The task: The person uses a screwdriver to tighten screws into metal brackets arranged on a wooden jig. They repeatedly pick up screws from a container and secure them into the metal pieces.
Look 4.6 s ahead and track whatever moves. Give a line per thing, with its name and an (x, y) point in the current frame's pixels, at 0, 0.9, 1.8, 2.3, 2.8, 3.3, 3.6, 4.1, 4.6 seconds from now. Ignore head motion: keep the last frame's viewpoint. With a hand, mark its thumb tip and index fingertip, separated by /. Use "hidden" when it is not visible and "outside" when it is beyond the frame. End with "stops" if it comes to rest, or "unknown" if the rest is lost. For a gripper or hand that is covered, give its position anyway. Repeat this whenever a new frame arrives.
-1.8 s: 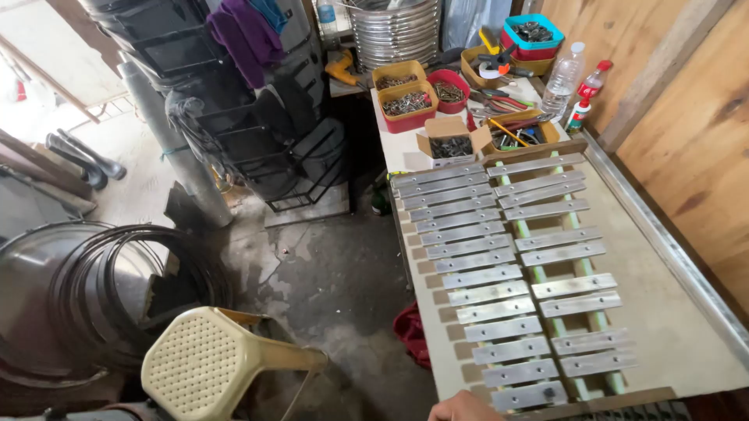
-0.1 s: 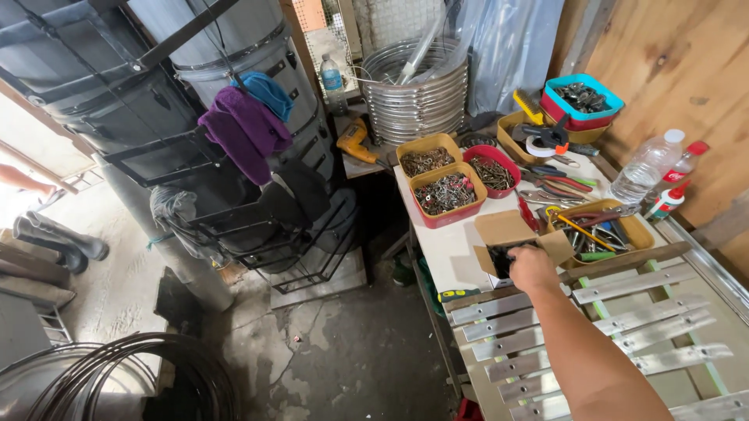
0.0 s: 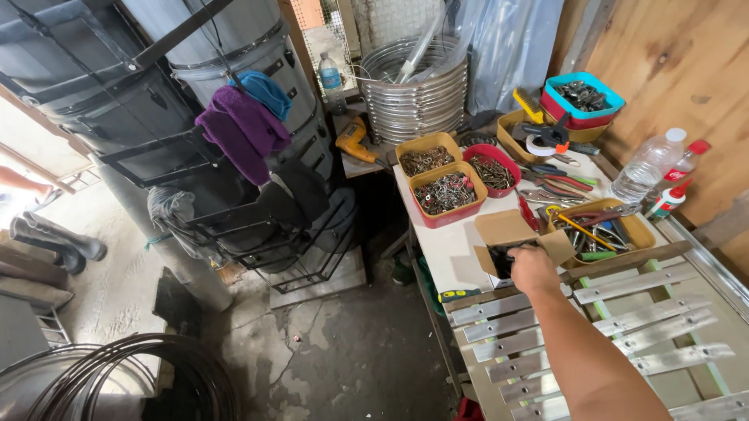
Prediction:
small black screw: hidden (528, 337) outside outside outside outside outside outside outside
right hand: (517, 261)/(510, 254) (534, 338)/(535, 337) outside outside outside outside outside outside outside

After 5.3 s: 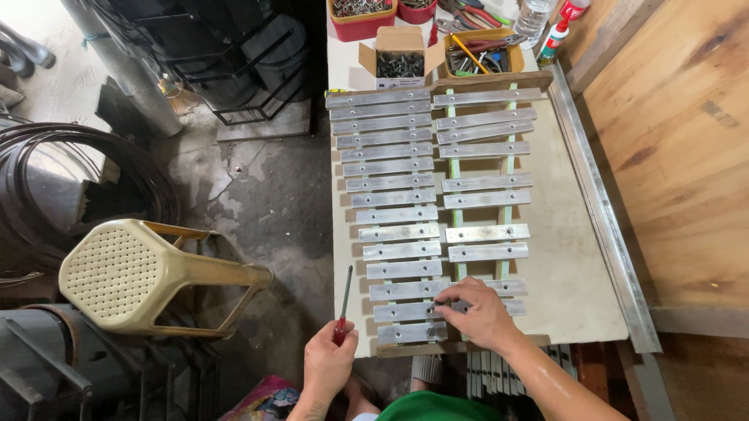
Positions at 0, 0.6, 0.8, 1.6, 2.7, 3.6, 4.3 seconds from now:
red-handled screwdriver: (344, 309) (350, 311) (349, 312) (346, 311) (357, 302) (410, 320) (416, 317)
left hand: (352, 332)/(354, 331) (356, 335)/(358, 334) (355, 337)/(358, 336) (354, 336)/(355, 334) (352, 343)/(352, 311) (411, 326)/(407, 309) (421, 321)/(417, 305)

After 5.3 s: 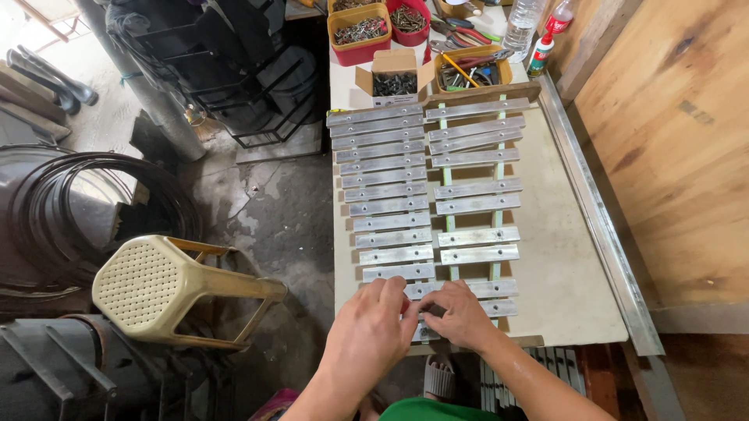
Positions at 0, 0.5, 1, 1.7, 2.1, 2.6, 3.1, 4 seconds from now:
left hand: (412, 302)/(398, 302) (420, 305)/(414, 306) (426, 305)/(416, 302) (429, 305)/(416, 301) stops
right hand: (425, 315)/(420, 310) (426, 313)/(423, 312) (431, 317)/(429, 319) (424, 313)/(433, 327) (426, 311)/(436, 327) (427, 311)/(435, 324) (426, 310)/(435, 324) (426, 315)/(442, 323)

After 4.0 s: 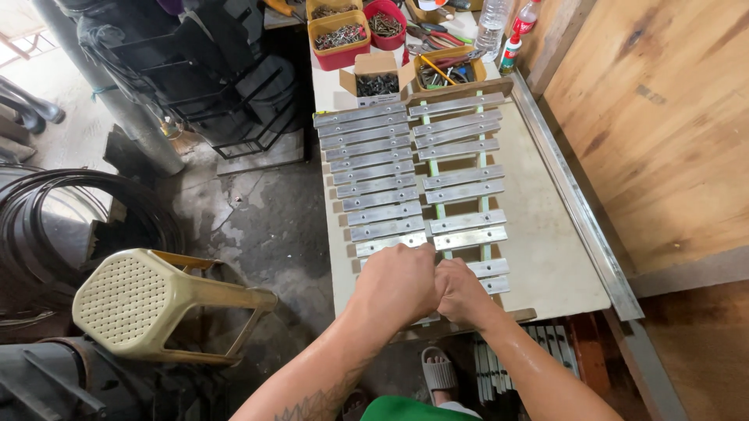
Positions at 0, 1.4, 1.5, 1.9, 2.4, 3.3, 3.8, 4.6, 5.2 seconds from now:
left hand: (434, 276)/(421, 271) (431, 280)/(426, 273) (432, 280)/(425, 281) (427, 282)/(422, 289) (427, 282)/(426, 287) stops
right hand: (424, 298)/(441, 303) (440, 298)/(449, 304) (439, 300)/(447, 303) (435, 298)/(448, 303) stops

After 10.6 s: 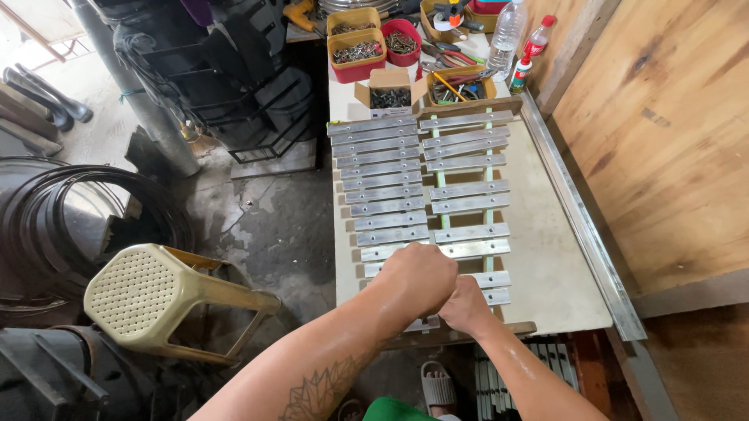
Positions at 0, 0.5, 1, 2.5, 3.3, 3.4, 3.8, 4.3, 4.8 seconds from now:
right hand: (428, 298)/(435, 307) (422, 291)/(415, 298) (427, 300)/(437, 307) (422, 294)/(419, 297) (423, 296)/(426, 306) (423, 296)/(429, 309) (418, 294)/(436, 314) (429, 303)/(442, 313) (422, 298)/(429, 306)

